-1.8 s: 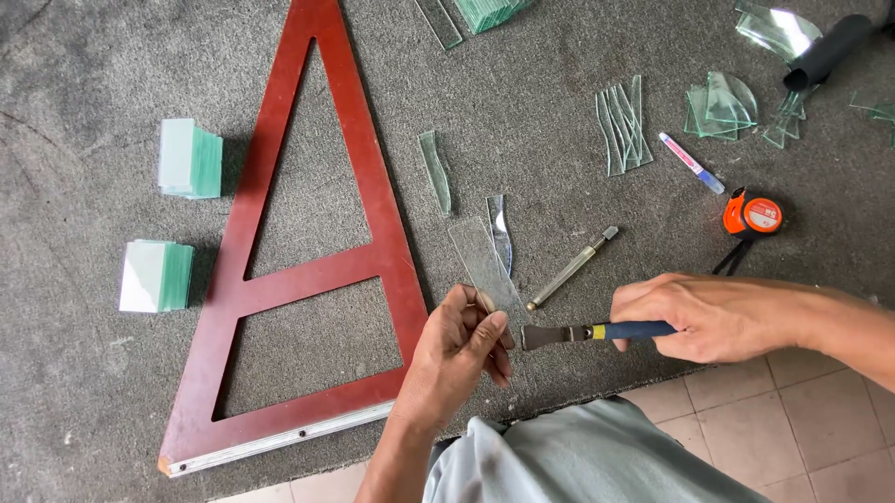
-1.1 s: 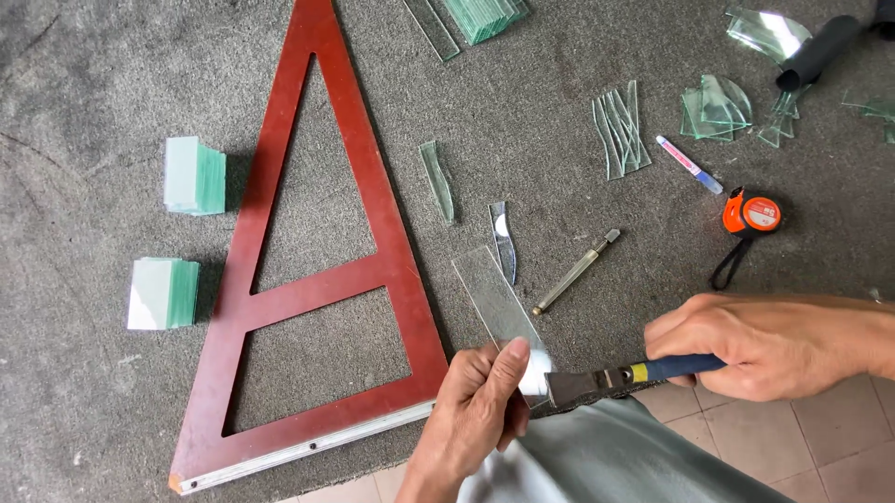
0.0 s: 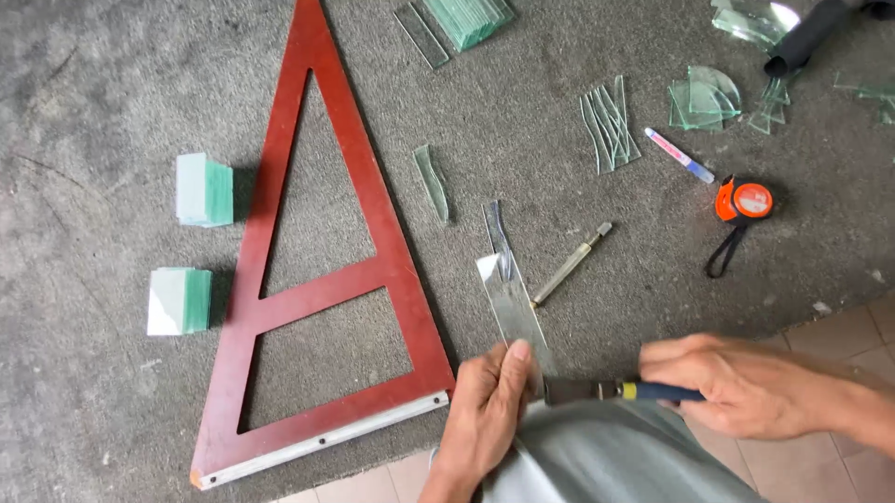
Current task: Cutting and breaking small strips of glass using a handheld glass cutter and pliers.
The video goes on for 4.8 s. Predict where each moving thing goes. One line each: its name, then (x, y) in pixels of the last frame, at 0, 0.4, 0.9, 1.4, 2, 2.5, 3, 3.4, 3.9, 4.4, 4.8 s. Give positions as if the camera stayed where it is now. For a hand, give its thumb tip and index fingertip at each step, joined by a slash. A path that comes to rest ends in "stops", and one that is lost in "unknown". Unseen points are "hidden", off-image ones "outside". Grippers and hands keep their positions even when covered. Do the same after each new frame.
blue-handled pliers: (629, 391) (634, 381) (637, 373) (633, 370) (626, 360) (637, 369) (633, 380) (644, 262) (668, 252) stops
brass-tipped glass cutter: (572, 264) (572, 264) (572, 264) (572, 264) (572, 264) (572, 264) (572, 264) (572, 264) (568, 278) (620, 268) (597, 242)
clear glass strip: (515, 316) (499, 304) (495, 308) (504, 305) (495, 299) (510, 304) (515, 313) (472, 274) (466, 270) (465, 249) (484, 242)
left hand: (527, 348)/(532, 398) (517, 341)/(531, 384) (521, 342)/(532, 388) (523, 338)/(533, 383) (516, 328)/(532, 377) (540, 353)/(536, 401) (532, 339)/(535, 400) (492, 302)/(498, 344) (489, 306)/(495, 332) (488, 294)/(499, 323) (507, 290)/(512, 322)
right hand: (688, 403)/(677, 401) (711, 391)/(683, 405) (717, 383)/(691, 386) (716, 371)/(691, 384) (708, 357)/(693, 366) (710, 369)/(680, 365) (677, 399)/(682, 406) (683, 292)/(671, 274) (574, 274)/(574, 265) (602, 292)/(588, 279) (611, 238)/(587, 247)

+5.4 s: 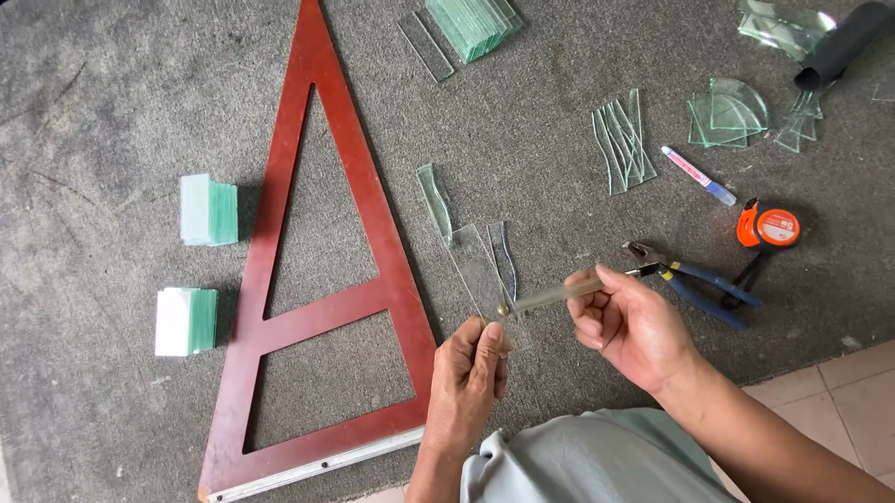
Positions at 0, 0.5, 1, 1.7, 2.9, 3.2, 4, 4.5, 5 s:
blue-handled pliers: (680, 275) (680, 275) (680, 275) (680, 275) (680, 275) (673, 278) (624, 367) (616, 373) (639, 381)
brass-tipped glass cutter: (580, 289) (582, 272) (586, 264) (574, 250) (574, 233) (561, 199) stops
clear glass strip: (480, 277) (500, 275) (518, 278) (523, 285) (509, 294) (489, 316) (518, 344) (547, 351) (573, 360)
left hand: (502, 328)/(506, 357) (511, 332)/(518, 358) (520, 338)/(524, 366) (520, 340)/(526, 369) (507, 344)/(515, 371) (496, 353)/(507, 379) (515, 380)/(514, 412) (536, 392)/(535, 419) (549, 367)/(546, 411)
right hand: (603, 269)/(573, 284) (602, 257)/(575, 269) (605, 248)/(581, 262) (596, 238)/(567, 243) (590, 246)/(569, 253) (676, 318)/(684, 285) (645, 384)/(638, 388) (661, 376)/(643, 390) (670, 386)/(674, 386)

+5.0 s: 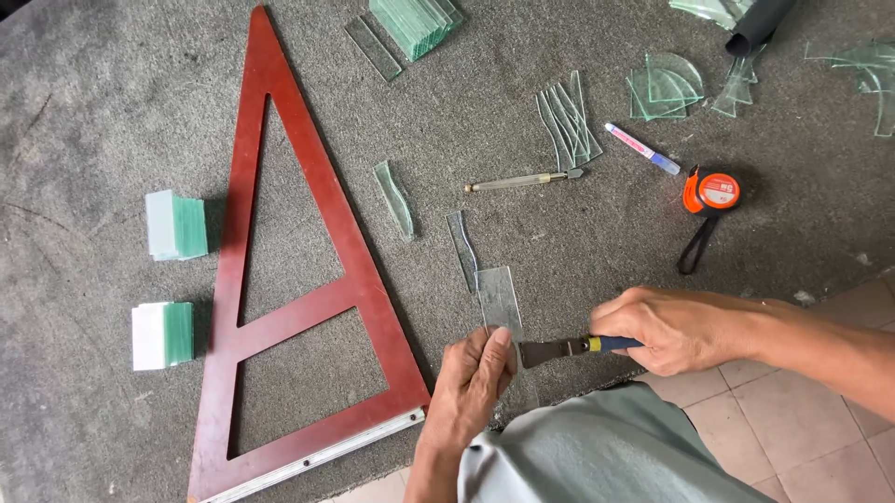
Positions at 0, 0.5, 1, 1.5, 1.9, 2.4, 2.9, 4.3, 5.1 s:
blue-handled pliers: (594, 344) (607, 334) (632, 124) (674, 149) (634, 265) (626, 227) stops
brass-tipped glass cutter: (524, 180) (524, 180) (524, 180) (524, 180) (524, 180) (523, 173) (549, 209) (541, 235) (532, 235)
clear glass strip: (501, 314) (479, 319) (393, 226) (390, 195) (399, 203) (393, 184) stops
clear glass strip: (373, 49) (373, 49) (373, 49) (373, 49) (373, 49) (369, 25) (432, 182) (470, 220) (462, 224)
narrow wavy glass offcut: hidden (534, 321) (580, 115) (573, 120) (573, 120) (573, 120) (573, 120) hidden hidden
left hand: (507, 335)/(509, 379) (473, 317)/(500, 354) (421, 250)/(423, 254) (398, 210)/(400, 218) (394, 197)/(380, 204) (392, 61)/(376, 68) (456, 241)/(441, 241) (499, 257)/(477, 216) (504, 263)/(472, 218)
right hand: (629, 349)/(632, 349) (635, 347)/(631, 354) (660, 139)/(672, 141) (730, 164)/(701, 162) (664, 296)/(654, 279) (544, 209)/(534, 185) (557, 226)/(552, 217) (529, 255)/(530, 257) (524, 257)/(524, 262)

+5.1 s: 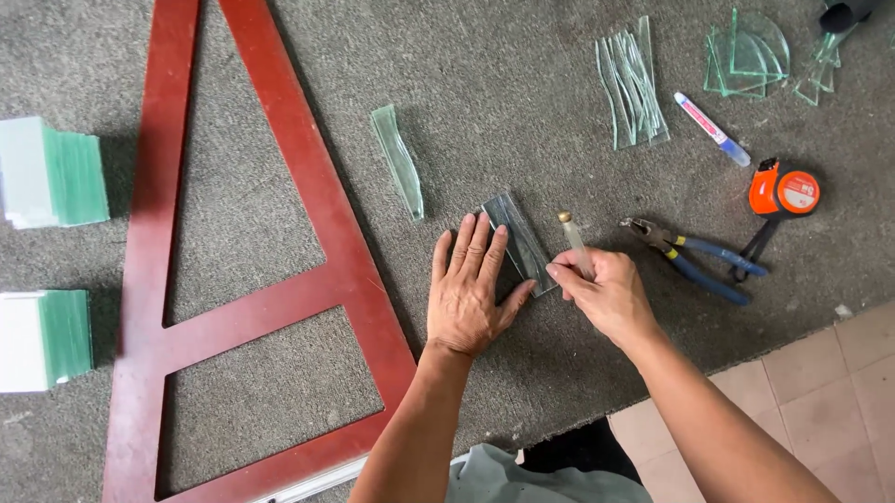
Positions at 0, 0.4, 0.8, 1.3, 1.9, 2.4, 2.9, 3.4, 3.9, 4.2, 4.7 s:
brass-tipped glass cutter: (580, 256) (584, 257) (583, 256) (624, 236) (575, 217) (541, 222) (534, 224) (530, 229) (523, 237) (524, 244) (531, 262)
clear glass strip: (520, 246) (526, 246) (522, 245) (513, 243) (509, 244) (500, 245) (496, 248) stops
right hand: (556, 275)/(554, 280) (557, 276)/(554, 278) (558, 277)/(556, 280) (610, 219)/(583, 234) (556, 211)/(554, 205) (531, 205)/(536, 210) (529, 203)/(538, 208) (527, 207)/(535, 216) (526, 212)/(532, 223) (527, 218)/(533, 227) (529, 231)/(537, 245)

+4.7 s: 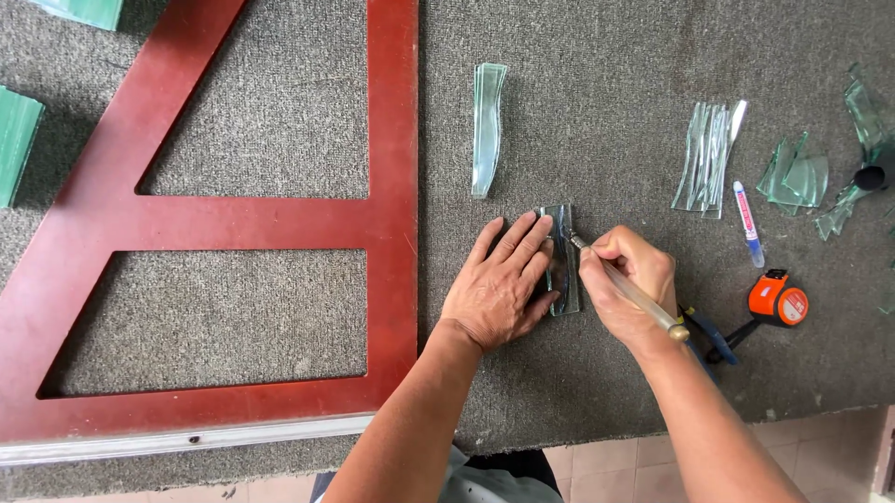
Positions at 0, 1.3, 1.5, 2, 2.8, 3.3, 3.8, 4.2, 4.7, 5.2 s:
brass-tipped glass cutter: (628, 286) (628, 326) (626, 335) (611, 362) (668, 305) (633, 281) (685, 329) (648, 333) (639, 325) (636, 320)
clear glass strip: (559, 260) (559, 258) (558, 259) (553, 258) (553, 259) (531, 266) (643, 323) (637, 335) (629, 330) (615, 329)
left hand: (556, 296)/(546, 244) (554, 295)/(551, 237) (552, 293)/(550, 236) (551, 296)/(548, 238) (554, 275)/(517, 262) (532, 273)/(524, 285) (650, 348)/(633, 352) (652, 356)/(632, 366) (637, 359)/(620, 366) (622, 361)/(610, 369)
right hand: (591, 251)/(596, 268) (604, 289)/(611, 310) (597, 294)/(607, 316) (590, 322)/(597, 347) (665, 315)/(668, 303) (672, 277)/(650, 265) (731, 347)/(713, 339) (707, 330)/(680, 343) (691, 323)/(659, 332) (697, 307)/(672, 332)

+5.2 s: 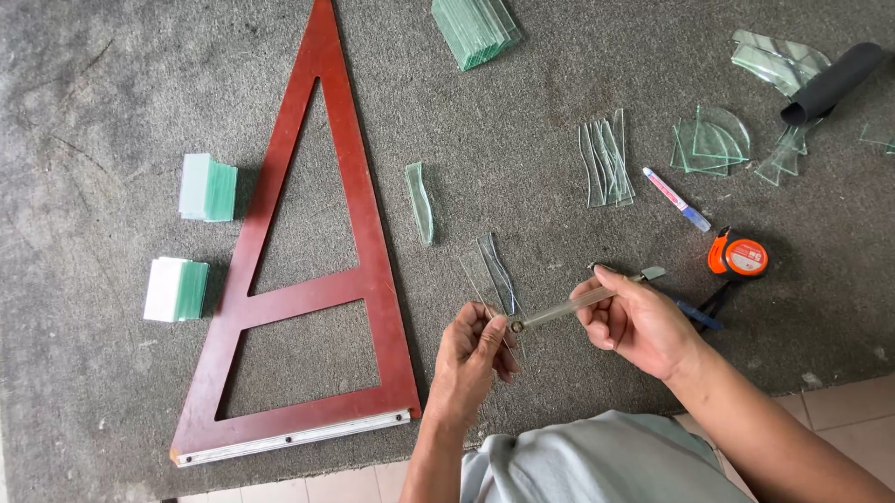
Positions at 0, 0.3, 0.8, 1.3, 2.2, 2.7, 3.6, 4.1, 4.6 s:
blue-handled pliers: (664, 302) (654, 300) (639, 296) (595, 374) (617, 407) (658, 211) (639, 271) hidden hidden
brass-tipped glass cutter: (587, 299) (580, 248) (569, 210) (569, 210) (569, 210) (569, 210) (569, 210) (554, 230) hidden
clear glass strip: (492, 296) (479, 299) (473, 310) (500, 321) (500, 367) (427, 275) (430, 186) hidden hidden
narrow wavy glass offcut: hidden hidden hidden hidden (519, 367) (606, 175) (619, 160) hidden hidden
left hand: (502, 318)/(503, 328) (491, 318)/(489, 328) (486, 325)/(489, 335) (499, 346)/(499, 349) (497, 377)/(514, 425) (442, 294)/(443, 305) (424, 167)/(407, 176) (453, 44)/(437, 44) (436, 66)/(426, 66)
right hand: (603, 270)/(582, 296) (595, 232)/(579, 247) (668, 333)/(664, 310) (648, 392)/(620, 394) (657, 416)/(658, 423) (690, 227)/(696, 231) (658, 306)/(657, 287) (545, 244)/(538, 239) unknown

